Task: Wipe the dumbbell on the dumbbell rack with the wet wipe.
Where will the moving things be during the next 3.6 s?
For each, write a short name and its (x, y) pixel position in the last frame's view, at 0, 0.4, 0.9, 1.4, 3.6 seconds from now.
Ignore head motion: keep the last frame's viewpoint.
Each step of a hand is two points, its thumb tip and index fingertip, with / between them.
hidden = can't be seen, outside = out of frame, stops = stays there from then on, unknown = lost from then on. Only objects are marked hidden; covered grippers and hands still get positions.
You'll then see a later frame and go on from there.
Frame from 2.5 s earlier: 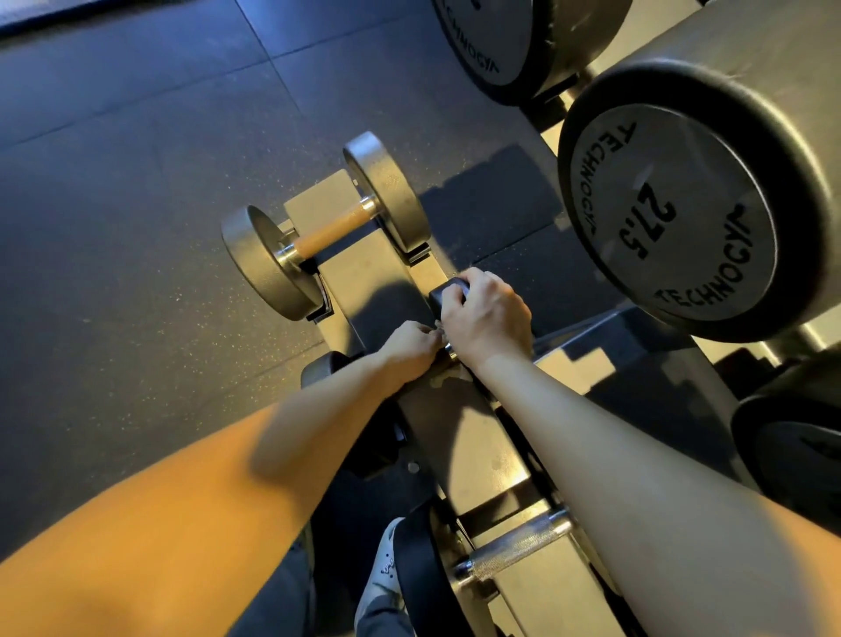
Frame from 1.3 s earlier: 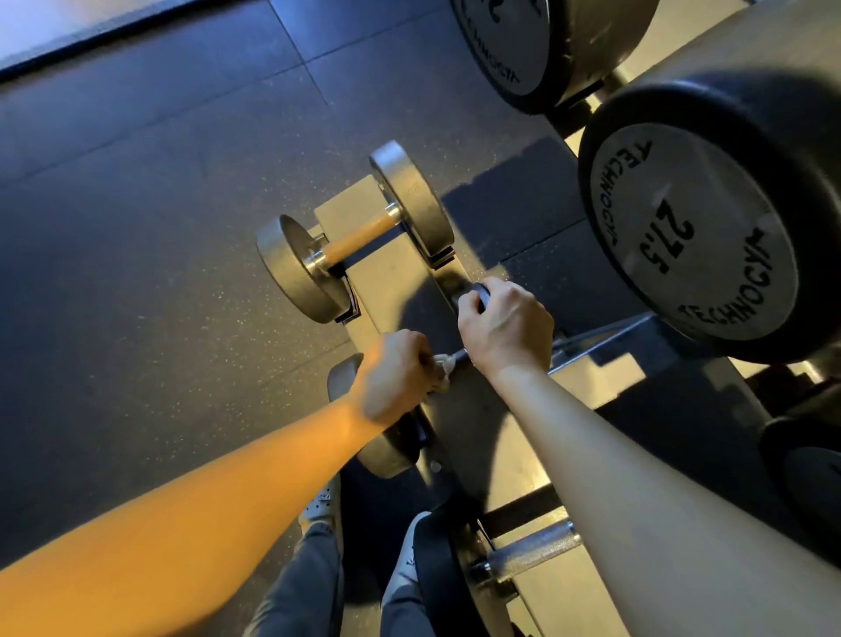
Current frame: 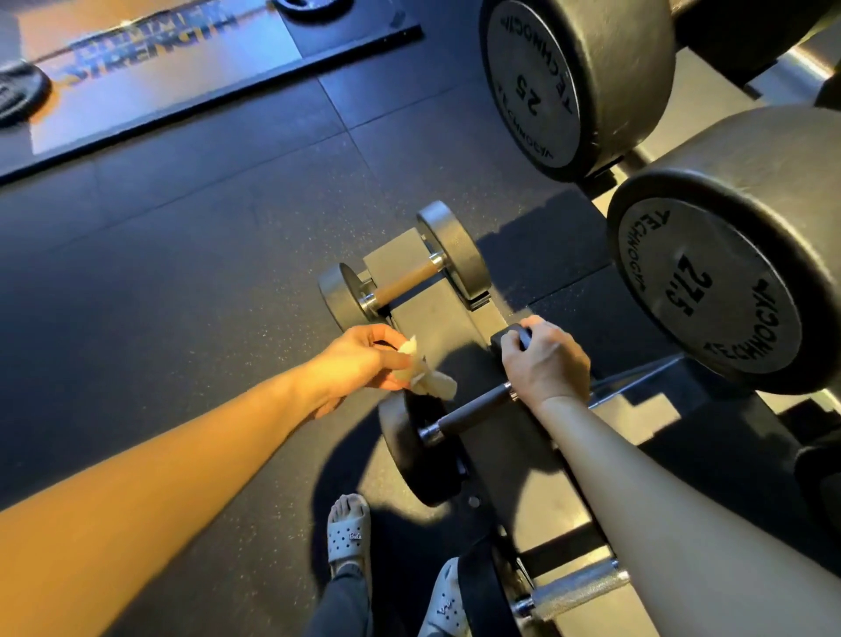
crumpled white wet wipe: (423, 372) (388, 342) (389, 314) (364, 286) (381, 299)
left hand: (410, 363)/(413, 356) (381, 333)/(378, 334) (320, 256)/(323, 269) (321, 267)/(332, 266) (334, 256)/(343, 262)
right hand: (515, 328)/(520, 340) (399, 326)/(391, 341) (394, 312)/(385, 296) (372, 302)/(361, 300) (386, 291)/(376, 301)

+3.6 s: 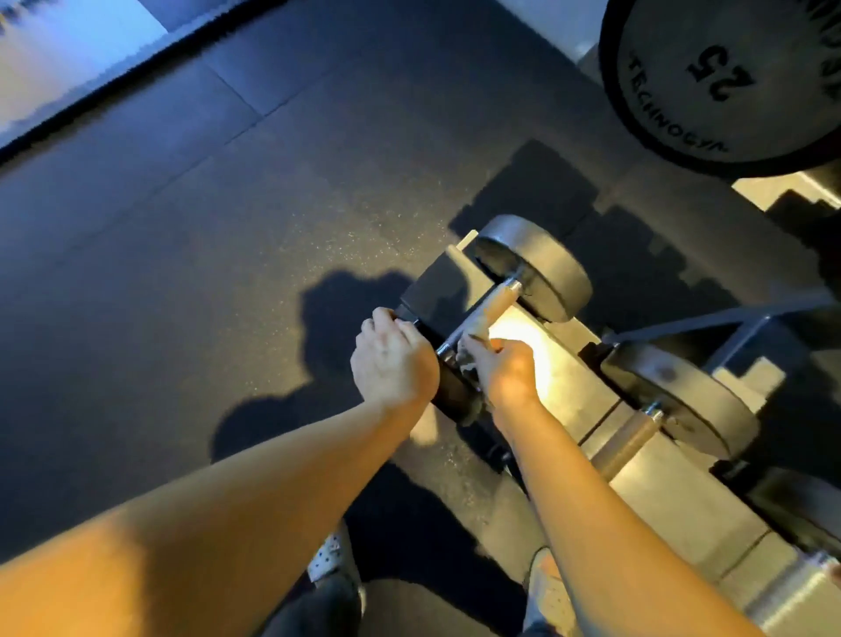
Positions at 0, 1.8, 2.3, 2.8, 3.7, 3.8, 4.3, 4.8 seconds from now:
crumpled white wet wipe: (467, 355) (516, 284) (524, 299) (532, 313) (517, 293) (515, 290) (495, 317) (505, 315)
left hand: (393, 321)/(399, 322) (590, 273)/(560, 272) (590, 267)/(560, 270) (587, 266)/(557, 263) (575, 267)/(552, 263) (575, 267)/(553, 263) (574, 267)/(548, 263) (584, 263)/(552, 270)
right hand: (465, 342)/(465, 360) (516, 300)/(514, 282) unknown

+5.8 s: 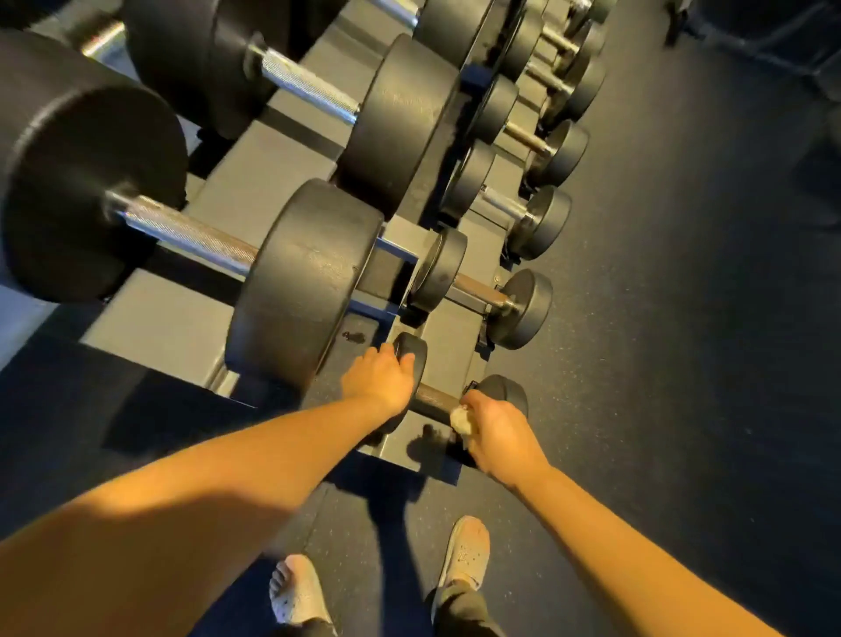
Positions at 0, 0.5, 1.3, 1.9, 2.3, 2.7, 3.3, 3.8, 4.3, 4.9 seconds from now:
crumpled white wet wipe: (461, 420) (272, 330) (140, 176) (143, 218) (141, 211) (119, 213) (140, 219) (155, 224) (148, 187) (186, 215)
left hand: (409, 351)/(396, 360) (240, 401)/(291, 328) outside/(9, 59) (56, 91)/(48, 24) (54, 88)/(35, 18) (56, 80)/(40, 24) (66, 108)/(19, 59) (61, 102)/outside (50, 95)/outside (42, 92)/outside
right hand: (466, 428)/(461, 407) (243, 363)/(242, 331) (173, 155)/(175, 149) (163, 218)/(151, 211) (144, 220)/(131, 218) (131, 223)/(132, 233) (245, 258)/(241, 250) (147, 205)/(171, 216) (126, 181)/(151, 172) (184, 216)/(199, 214)

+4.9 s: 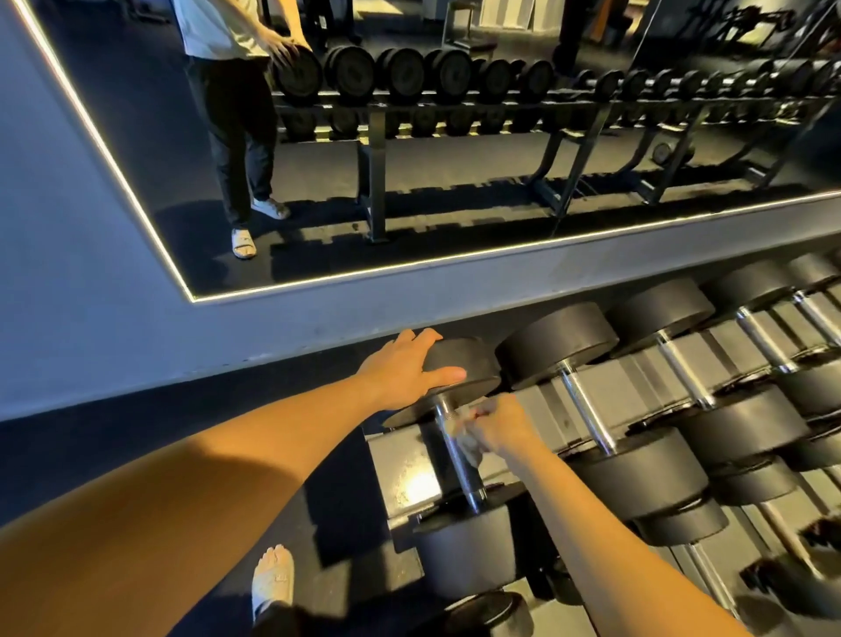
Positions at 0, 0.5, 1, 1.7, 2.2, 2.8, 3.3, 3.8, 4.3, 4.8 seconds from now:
crumpled white wet wipe: (464, 431) (476, 465) (475, 450) (458, 482) (451, 455) hidden hidden (448, 422) (443, 452) (460, 495)
left hand: (461, 369)/(439, 335) (463, 369)/(441, 337) (461, 370)/(439, 339) (462, 369)/(440, 339) (459, 458)/(461, 445) (434, 417)/(437, 418) (438, 423)/(445, 421) (454, 421)/(451, 442) (450, 442)/(447, 445) (465, 498)/(461, 493)
right hand: (463, 431)/(470, 435) (488, 490)/(486, 475) (484, 460)/(480, 465) (455, 478)/(472, 459) (459, 463)/(464, 474) (481, 445)/(475, 464) (503, 442)/(491, 461) (503, 440)/(489, 458) (515, 466)/(504, 472) (514, 469)/(504, 474)

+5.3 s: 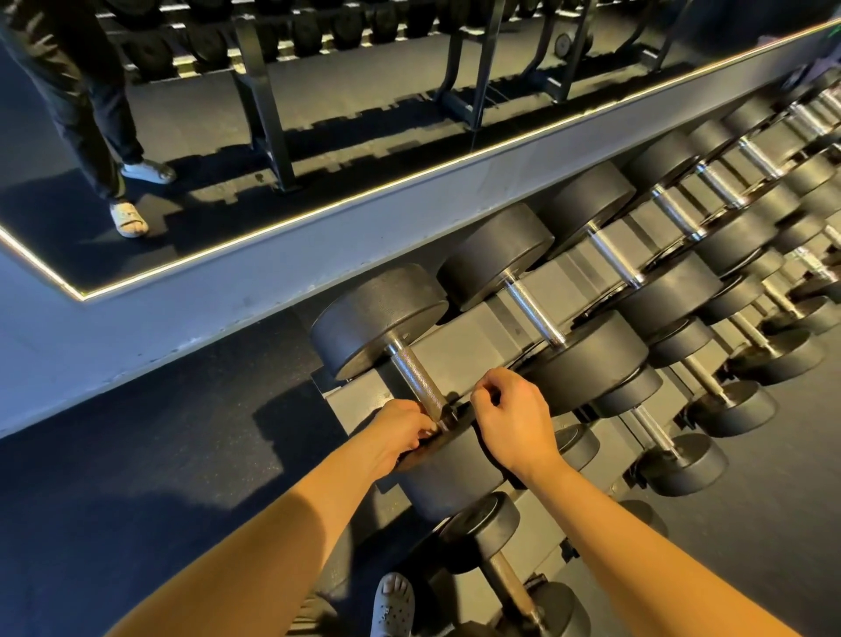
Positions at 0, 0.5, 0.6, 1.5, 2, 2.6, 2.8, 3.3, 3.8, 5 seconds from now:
crumpled white wet wipe: (428, 431) (433, 423) (434, 416) (401, 375) (437, 410) hidden hidden hidden (415, 345) (409, 390)
left hand: (430, 430)/(440, 427) (443, 421)/(440, 429) (442, 418)/(438, 430) (408, 368)/(408, 373) (445, 417)/(441, 424) (448, 415)/(446, 423) (417, 407)/(427, 409) (424, 382)/(431, 369) (413, 367)/(417, 349) (401, 375)/(409, 374)

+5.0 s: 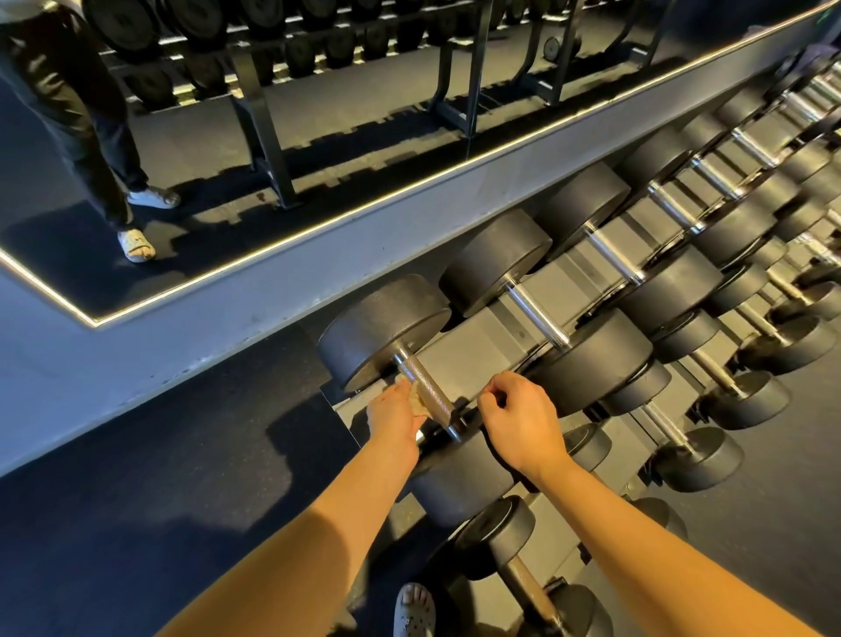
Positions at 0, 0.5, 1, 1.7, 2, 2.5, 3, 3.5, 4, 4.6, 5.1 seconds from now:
crumpled white wet wipe: (417, 398) (432, 408) hidden hidden hidden (430, 361) (453, 353) (402, 366) (408, 373) (450, 352) (536, 313)
left hand: (408, 383)/(416, 382) (432, 403)/(433, 411) (428, 405)/(443, 395) (402, 379)/(403, 375) (448, 412)/(453, 418) (399, 392)/(411, 379) (459, 350)/(470, 342) (417, 309)/(446, 296) (420, 307)/(446, 306) (491, 223)/(495, 230) (538, 230)/(553, 231)
right hand: (485, 391)/(478, 403) (485, 393)/(480, 405) (484, 392)/(478, 401) (483, 392)/(479, 402) (484, 393)/(481, 407) (481, 391)/(475, 402) (447, 357)/(442, 353) (404, 365)/(412, 359) (406, 375)/(417, 355) (461, 363)/(441, 358) (545, 318)/(543, 321)

